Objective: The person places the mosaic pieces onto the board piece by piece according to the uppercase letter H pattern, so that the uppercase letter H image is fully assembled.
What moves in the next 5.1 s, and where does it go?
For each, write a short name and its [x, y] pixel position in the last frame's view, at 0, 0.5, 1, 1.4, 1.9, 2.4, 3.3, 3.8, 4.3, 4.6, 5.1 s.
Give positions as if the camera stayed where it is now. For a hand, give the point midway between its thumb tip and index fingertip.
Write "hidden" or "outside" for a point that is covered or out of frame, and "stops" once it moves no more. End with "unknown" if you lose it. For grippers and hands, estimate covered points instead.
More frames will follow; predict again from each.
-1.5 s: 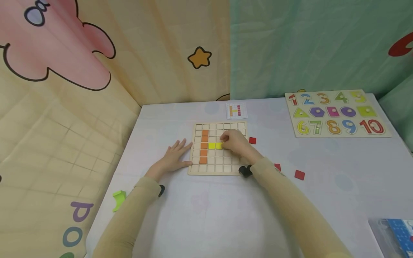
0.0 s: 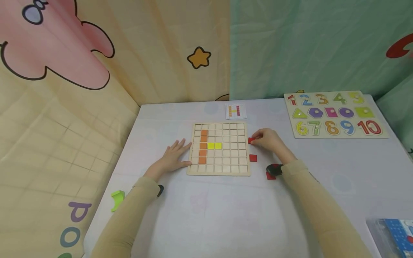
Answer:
red square tile: [252, 141] [252, 141] [248, 133] [233, 129] [226, 131] stops
right hand: [251, 140] [252, 142] [248, 133] [233, 128] [225, 130] [225, 131] [239, 129] [259, 147] [254, 155] [252, 158] [253, 160]

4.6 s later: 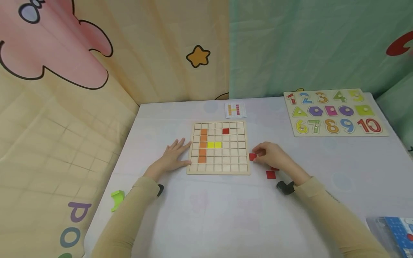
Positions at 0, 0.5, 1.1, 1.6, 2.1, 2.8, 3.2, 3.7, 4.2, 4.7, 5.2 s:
red square tile: [253, 156] [253, 157] [250, 145] [232, 137] [227, 138] stops
right hand: [252, 157] [253, 159] [251, 146] [232, 135] [226, 136] [225, 137] [228, 135] [254, 146] [272, 157] [274, 166] [274, 168]

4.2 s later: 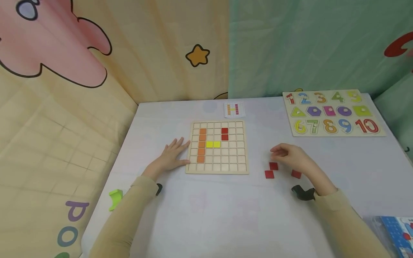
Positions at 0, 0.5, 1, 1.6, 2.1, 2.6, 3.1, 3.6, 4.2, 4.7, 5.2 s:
red square tile: [274, 166] [273, 166] [275, 164] [270, 163] [244, 146] [227, 143] stops
right hand: [270, 157] [273, 165] [273, 167] [271, 163] [245, 146] [226, 141] [223, 143] [227, 142] [262, 156] [270, 172] [268, 174]

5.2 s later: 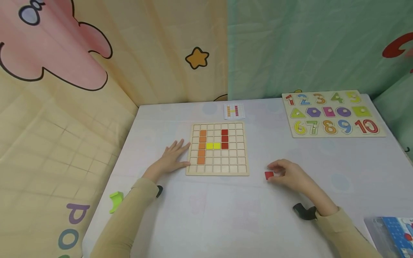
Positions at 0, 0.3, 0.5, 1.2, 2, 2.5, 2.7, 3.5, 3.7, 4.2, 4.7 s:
red square tile: [269, 175] [269, 175] [269, 175] [257, 164] [228, 152] stops
right hand: [268, 175] [267, 177] [267, 178] [255, 166] [225, 151] [223, 152] [223, 152] [230, 151] [243, 152] [286, 164] [297, 169]

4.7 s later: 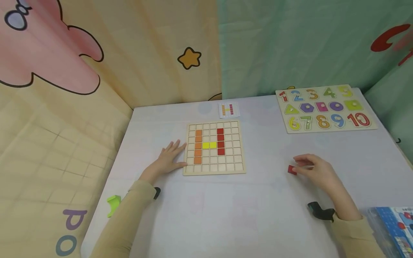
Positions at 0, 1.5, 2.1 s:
red square tile: [292, 170] [271, 160] [226, 157]
right hand: [293, 165] [267, 162] [224, 155]

